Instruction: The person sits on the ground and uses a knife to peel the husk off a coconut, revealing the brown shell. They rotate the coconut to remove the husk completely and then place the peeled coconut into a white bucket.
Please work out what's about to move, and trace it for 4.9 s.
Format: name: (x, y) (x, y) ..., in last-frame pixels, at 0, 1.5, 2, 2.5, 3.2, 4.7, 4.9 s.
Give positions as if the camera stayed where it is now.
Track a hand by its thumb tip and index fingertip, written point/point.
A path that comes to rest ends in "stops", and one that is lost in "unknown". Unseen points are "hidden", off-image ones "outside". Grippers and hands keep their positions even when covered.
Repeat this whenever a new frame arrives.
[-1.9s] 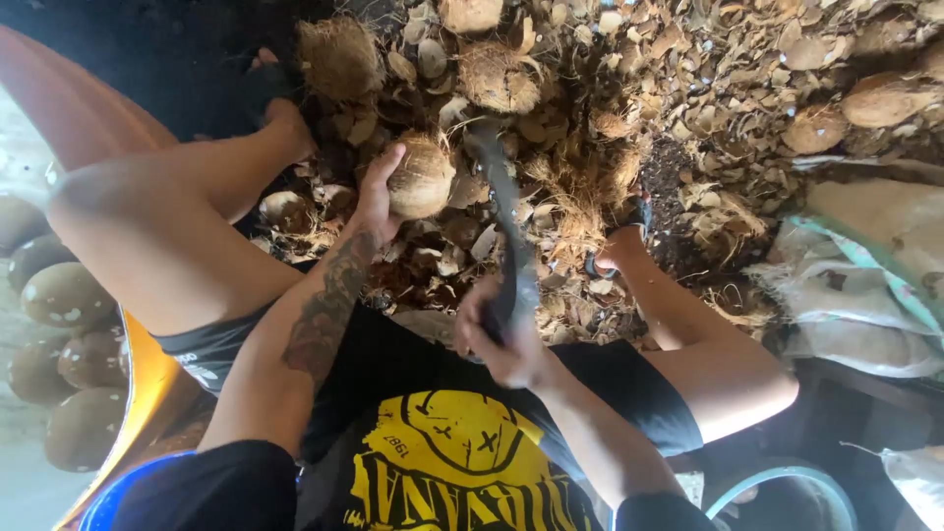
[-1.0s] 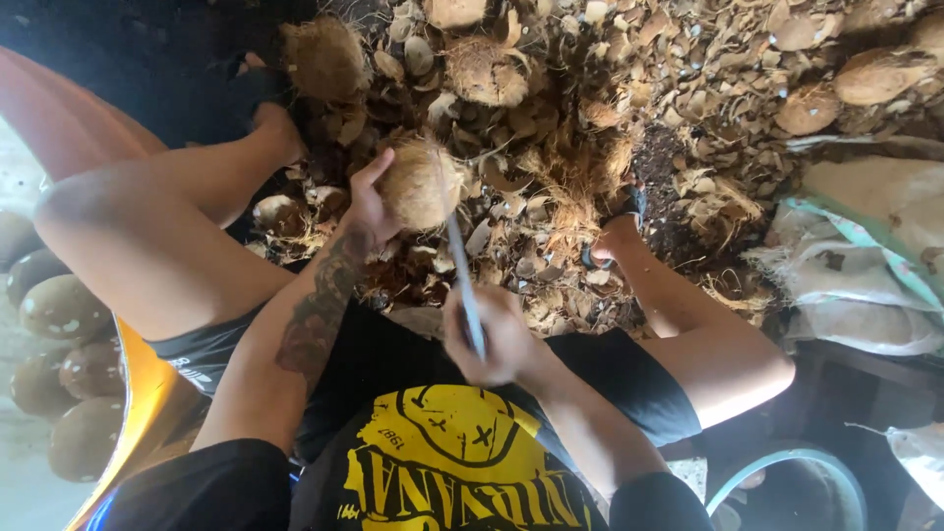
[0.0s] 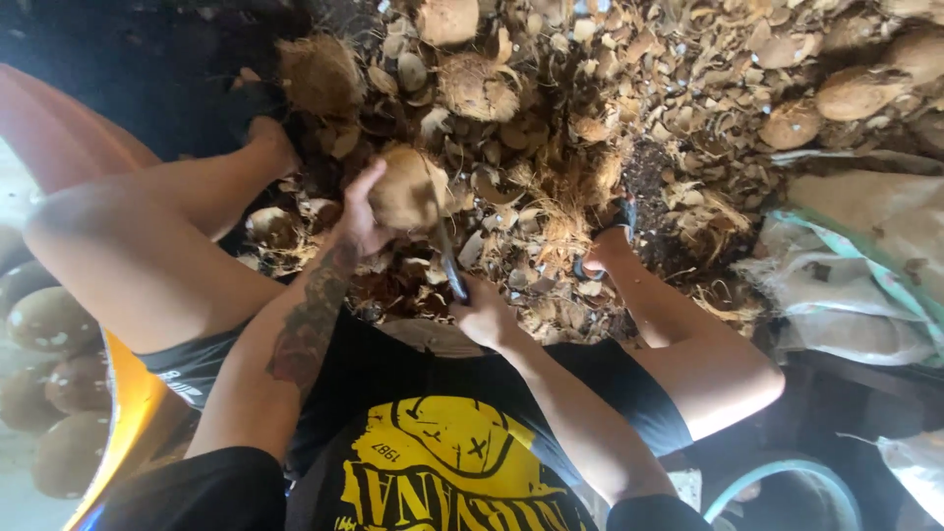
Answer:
brown coconut: (407, 189) (393, 146) (397, 144) (397, 147) (405, 157) (388, 162) (392, 155)
large curved knife: (447, 248) (481, 259) (531, 301) (479, 202) (452, 228) (464, 228) (468, 236)
left hand: (385, 157)/(410, 159) (370, 102)/(391, 111) (374, 114)/(389, 110) (382, 121)/(391, 99) (385, 140)/(401, 125) (340, 126)/(393, 135) (347, 110)/(393, 118)
right hand: (454, 315)/(455, 315) (447, 282)/(442, 265) (523, 402)/(475, 328) (485, 261)/(467, 290) (437, 279)/(445, 282) (458, 253)/(448, 249) (463, 281)/(461, 267)

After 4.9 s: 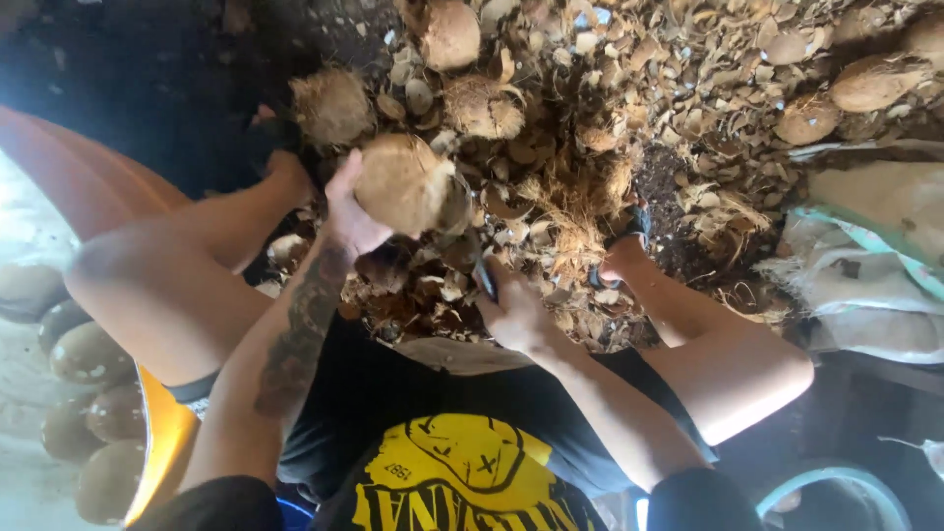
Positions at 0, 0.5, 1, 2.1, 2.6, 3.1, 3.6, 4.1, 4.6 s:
brown coconut: (401, 184) (405, 201) (405, 203) (404, 202) (407, 205) (402, 192) stops
large curved knife: (478, 258) (470, 254) (507, 235) (481, 235) (469, 237) (471, 248) (491, 246) (458, 223) (463, 263)
left hand: (357, 145)/(401, 150) (375, 161)/(408, 161) (360, 163)/(411, 160) (380, 167)/(407, 172) (382, 171)/(411, 172) (361, 154)/(394, 148) (363, 148)/(400, 155) (376, 159)/(406, 152) (378, 160)/(408, 155)
right hand: (475, 303)/(472, 289) (468, 291)/(468, 288) (517, 276)/(482, 289) (488, 269)/(466, 283) (472, 258)/(456, 281) (468, 244)/(464, 279) (491, 235)/(479, 281) (447, 240)/(454, 246) (468, 256)/(465, 303)

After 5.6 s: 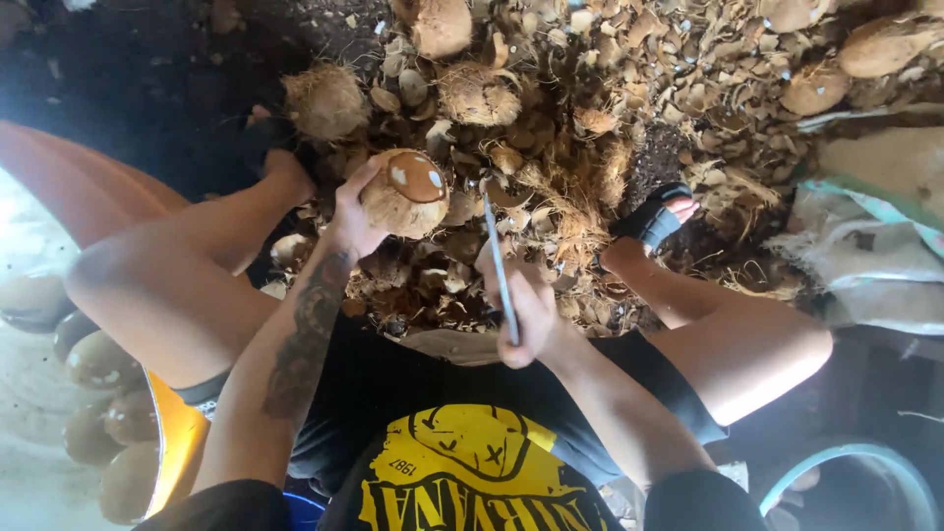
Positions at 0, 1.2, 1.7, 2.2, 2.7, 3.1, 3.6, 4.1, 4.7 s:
brown coconut: (406, 193) (411, 194) (414, 198) (415, 193) (412, 192) (408, 196) (406, 210) (414, 217) (411, 205)
large curved knife: (499, 268) (469, 232) (472, 238) (526, 307) (558, 285) (493, 235) (496, 269) (468, 266) (486, 281)
left hand: (373, 160)/(407, 156) (392, 156)/(422, 153) (386, 161)/(418, 156) (389, 163)/(416, 156) (382, 161)/(412, 150) (372, 170)/(406, 177) (373, 183)/(400, 172) (399, 180)/(423, 177) (390, 176)/(409, 175)
right hand: (506, 346)/(485, 300) (469, 267)/(466, 259) (512, 319)/(496, 319) (495, 282)/(482, 283) (533, 293)/(488, 306) (486, 252)/(486, 269) (487, 257)/(476, 290) (444, 257)/(453, 277) (478, 263)/(456, 288)

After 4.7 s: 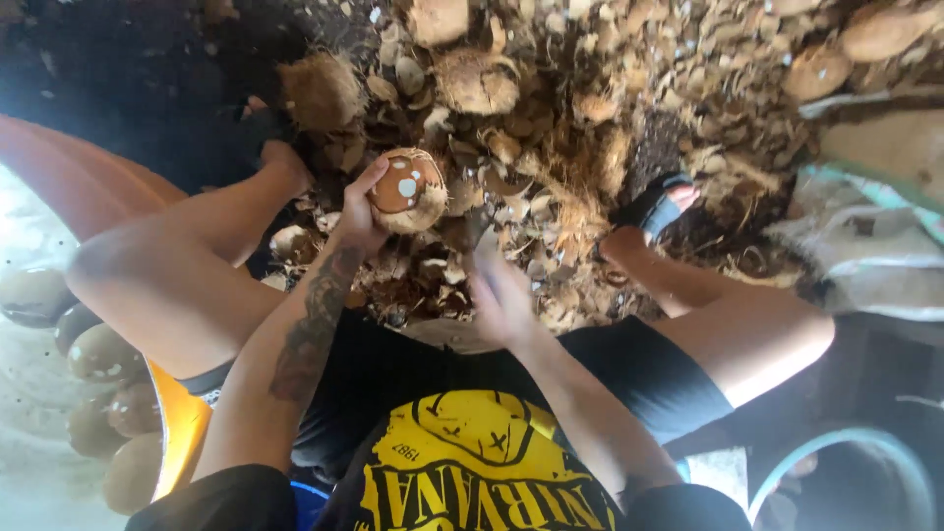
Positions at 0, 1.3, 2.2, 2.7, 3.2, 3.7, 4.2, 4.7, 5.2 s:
large curved knife: (484, 265) (520, 293) (459, 219) (493, 196) (492, 251) (473, 247) (499, 208) (495, 219) (485, 221)
left hand: (384, 162)/(404, 160) (400, 162)/(398, 166) (412, 171)/(411, 153) (388, 156)/(422, 143) (372, 155)/(397, 138) (396, 158)/(407, 149) (393, 157)/(422, 161) (390, 159)/(420, 159) (363, 153)/(405, 159)
right hand: (476, 247)/(454, 273) (448, 267)/(442, 262) (451, 251)/(459, 254) (537, 205)/(482, 247) (496, 228)/(486, 272) (455, 231)/(462, 256) (490, 273)/(501, 199) (479, 307)/(487, 226) (487, 249)/(484, 205)

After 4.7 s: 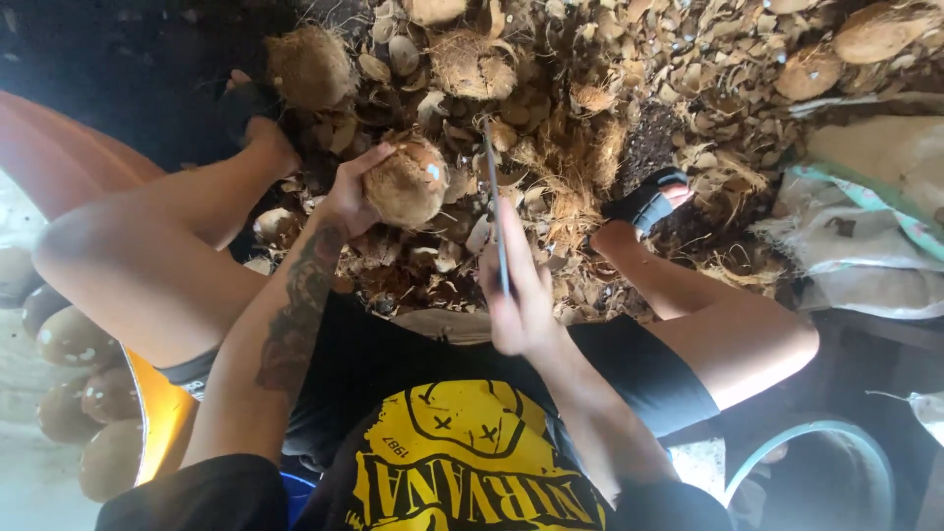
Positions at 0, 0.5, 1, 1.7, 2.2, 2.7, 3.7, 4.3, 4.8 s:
brown coconut: (406, 181) (392, 186) (399, 204) (400, 190) (410, 174) (405, 181) (406, 176) (395, 171) (394, 168)
large curved knife: (496, 214) (484, 215) (474, 226) (479, 217) (485, 245) (469, 218) (483, 228) (480, 230) (438, 202)
left hand: (387, 145)/(417, 146) (359, 138)/(402, 146) (378, 137)/(413, 153) (369, 144)/(424, 150) (366, 144)/(406, 130) (379, 139)/(404, 148) (371, 136)/(407, 142) (363, 130)/(399, 134) (373, 134)/(397, 147)
right hand: (476, 304)/(487, 220) (486, 244)/(483, 198) (470, 236)/(468, 213) (483, 248)/(475, 200) (476, 220)/(473, 231) (482, 274)/(492, 216) (511, 207)/(479, 280) (459, 243)/(471, 201) (443, 251)/(451, 193)

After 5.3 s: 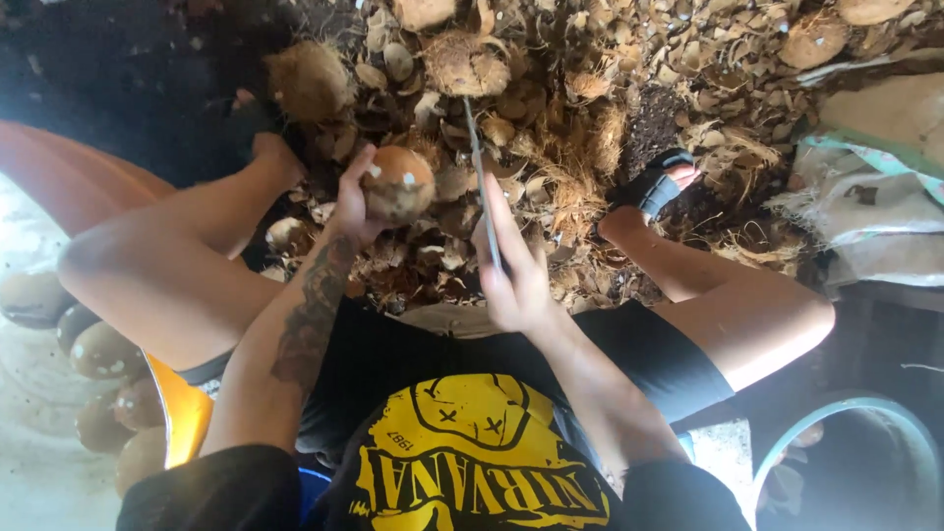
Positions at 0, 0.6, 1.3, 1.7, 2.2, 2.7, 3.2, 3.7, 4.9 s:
brown coconut: (397, 184) (399, 163) (400, 160) (408, 178) (407, 175) (400, 169) (403, 173) (393, 182) (393, 172)
large curved knife: (484, 192) (486, 212) (490, 209) (499, 213) (485, 205) (470, 186) (477, 198) (480, 236) (470, 224)
left hand: (379, 134)/(384, 176) (361, 132)/(396, 136) (321, 122)/(388, 109) (388, 158)/(405, 162) (375, 141)/(403, 140) (364, 137)/(401, 138) (364, 139)/(405, 134) (349, 128)/(404, 130) (354, 140)/(377, 131)
right hand: (491, 258)/(491, 188) (512, 180)/(483, 249) (487, 198)/(488, 200) (480, 288)/(490, 210) (482, 261)/(490, 184) (474, 224)/(474, 177) (478, 223)/(477, 195) (474, 219)/(461, 237) (458, 226)/(461, 207)

